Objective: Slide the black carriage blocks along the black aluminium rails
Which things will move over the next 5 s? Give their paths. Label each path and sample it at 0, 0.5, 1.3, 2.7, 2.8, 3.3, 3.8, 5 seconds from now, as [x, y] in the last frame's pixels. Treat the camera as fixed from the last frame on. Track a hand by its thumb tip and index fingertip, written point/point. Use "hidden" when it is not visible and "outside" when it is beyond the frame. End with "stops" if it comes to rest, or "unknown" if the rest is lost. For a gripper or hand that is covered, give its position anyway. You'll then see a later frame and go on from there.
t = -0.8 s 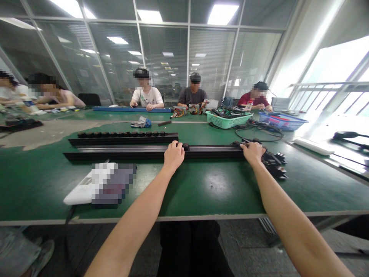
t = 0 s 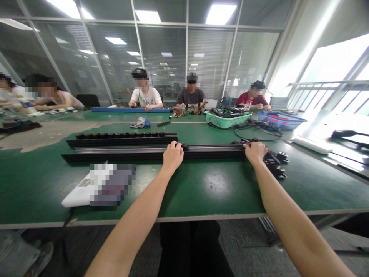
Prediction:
black carriage block: [251, 145] [258, 148] [263, 150] stops
black carriage block: [185, 148] [185, 148] [185, 148] [196, 146] [197, 146] [200, 147] [203, 147] [209, 146]
right hand: [246, 144]/[249, 146] [251, 146]/[257, 148] [246, 143]/[249, 140] [193, 156]/[190, 147] [194, 156]/[192, 147] [198, 153]/[195, 147] [200, 151]/[197, 147] [204, 148]/[201, 149]

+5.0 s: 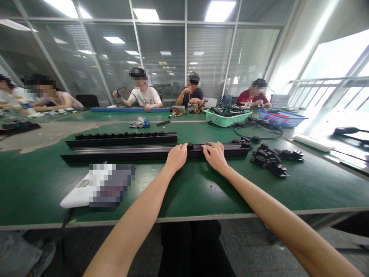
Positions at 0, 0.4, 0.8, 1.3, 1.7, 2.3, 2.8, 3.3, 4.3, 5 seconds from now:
black carriage block: [209, 145] [210, 145] [212, 146] [214, 145] [215, 145] [216, 144] [218, 144] [218, 144] [221, 145] [225, 145]
right hand: [204, 147]/[201, 148] [206, 146]/[204, 149] [208, 145]/[207, 147] [211, 147]/[208, 146] [212, 146]/[208, 146] [213, 146]/[212, 142] [215, 146]/[213, 143] [215, 145]/[214, 143] [215, 144]/[217, 144] [219, 144]/[221, 144]

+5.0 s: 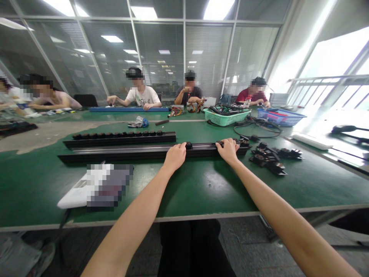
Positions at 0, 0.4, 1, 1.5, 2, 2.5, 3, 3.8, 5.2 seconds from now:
black carriage block: [224, 144] [225, 144] [225, 143] [228, 143] [228, 143] [230, 143] [232, 143] [235, 143] [241, 142]
right hand: [217, 144]/[220, 143] [219, 143]/[222, 143] [219, 143]/[221, 142] [222, 143]/[223, 142] [223, 142]/[224, 143] [224, 143]/[225, 143] [227, 142]/[227, 143] [230, 142]/[230, 143] [236, 142]/[236, 143]

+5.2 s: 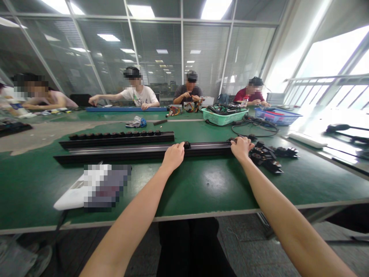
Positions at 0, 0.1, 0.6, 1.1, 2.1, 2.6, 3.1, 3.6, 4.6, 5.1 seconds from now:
black carriage block: [238, 142] [239, 142] [241, 142] [243, 142] [247, 142] [257, 145] [260, 147] stops
black carriage block: [187, 145] [187, 145] [187, 145] [187, 145] [187, 145] [187, 145] [187, 145] [186, 147] [190, 145] [194, 145]
right hand: [233, 142]/[234, 142] [233, 142]/[234, 142] [236, 141]/[236, 142] [238, 142]/[239, 142] [242, 141]/[243, 141] [253, 143]/[254, 142] [250, 141]/[260, 132] [193, 151]/[187, 143] [191, 152]/[186, 147] [196, 149]/[190, 147]

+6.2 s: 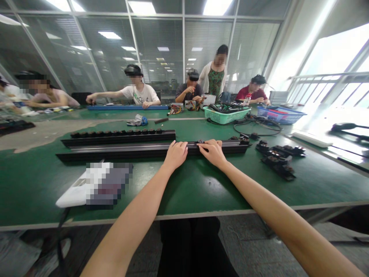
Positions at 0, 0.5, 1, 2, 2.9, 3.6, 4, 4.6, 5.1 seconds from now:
black carriage block: [202, 143] [202, 143] [205, 143] [211, 145] [212, 142] [214, 142] [214, 142] [217, 143] [221, 142]
right hand: [200, 146]/[197, 145] [199, 146]/[196, 146] [201, 145]/[199, 147] [206, 142]/[205, 146] [209, 143]/[203, 140] [211, 143]/[205, 141] [212, 143]/[206, 141] [214, 142]/[208, 140] [218, 142]/[212, 140]

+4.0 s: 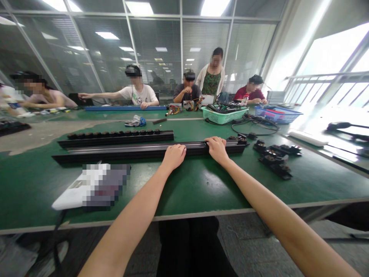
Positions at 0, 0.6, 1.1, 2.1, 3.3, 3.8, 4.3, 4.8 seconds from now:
black carriage block: [212, 142] [214, 143] [219, 142] [223, 142] [224, 142] stops
right hand: [209, 143]/[204, 141] [212, 143]/[205, 141] [215, 142]/[210, 141] [219, 142]/[213, 141] [218, 141]/[217, 137] [219, 141]/[217, 140] stops

